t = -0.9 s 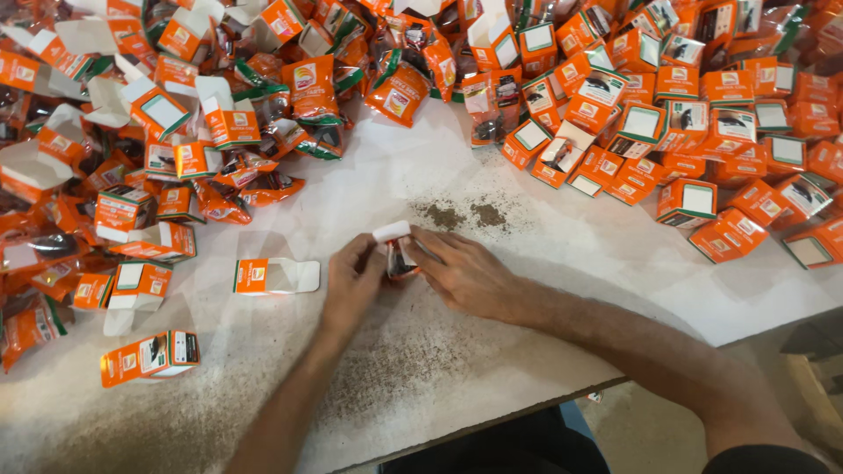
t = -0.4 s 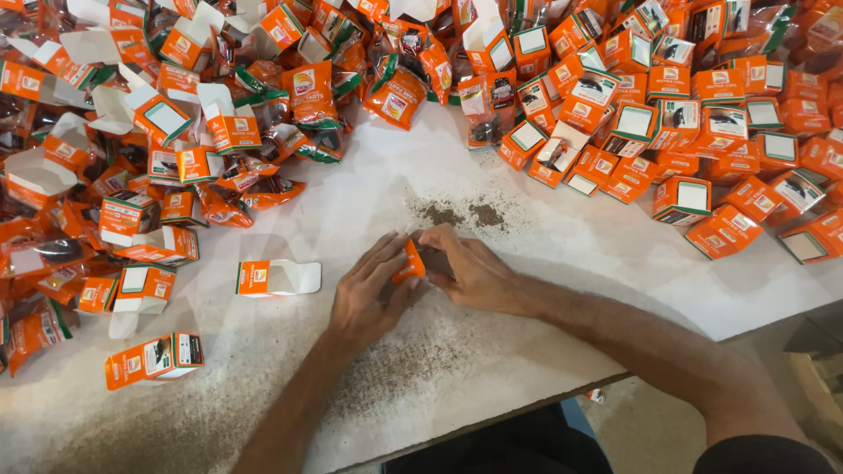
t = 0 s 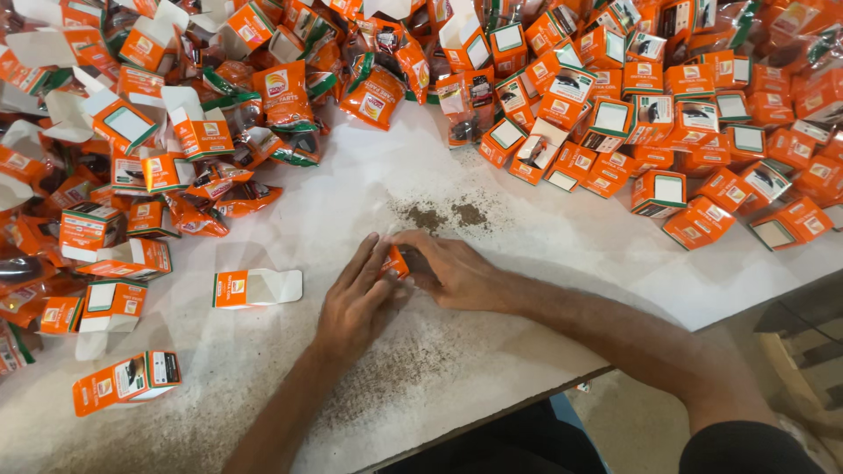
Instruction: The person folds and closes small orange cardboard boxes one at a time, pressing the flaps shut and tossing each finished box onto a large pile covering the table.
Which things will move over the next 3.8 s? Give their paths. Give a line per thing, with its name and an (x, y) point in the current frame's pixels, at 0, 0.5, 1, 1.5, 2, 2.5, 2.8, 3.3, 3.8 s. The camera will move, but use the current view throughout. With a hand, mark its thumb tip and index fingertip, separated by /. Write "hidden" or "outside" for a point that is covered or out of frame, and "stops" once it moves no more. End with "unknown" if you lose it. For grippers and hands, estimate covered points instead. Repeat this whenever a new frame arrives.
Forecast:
small orange cardboard box: (396, 261) (526, 78) (490, 112) stops
orange box with open white flap: (252, 287) (332, 267) (406, 248) (398, 250) (402, 254) (397, 258) (395, 260) (394, 256) (395, 252)
orange plastic pouch: (246, 200) (246, 200) (246, 200) (268, 203) (372, 264) (352, 247) (366, 281) (390, 262) (390, 255)
left hand: (402, 291)/(390, 278) (300, 271)/(262, 247) (396, 277)/(382, 237) (291, 235)/(289, 208) (376, 269)/(358, 244) (355, 263)/(327, 230) (390, 278)/(367, 272) (393, 270)/(392, 248) (391, 243)/(394, 229)
right hand: (415, 280)/(398, 238) (469, 165)/(506, 109) (404, 295)/(393, 230) (404, 277)/(401, 229) (408, 283)/(403, 235) (414, 277)/(407, 225) (413, 280)/(406, 245) (419, 279)/(398, 233) (416, 278)/(413, 230)

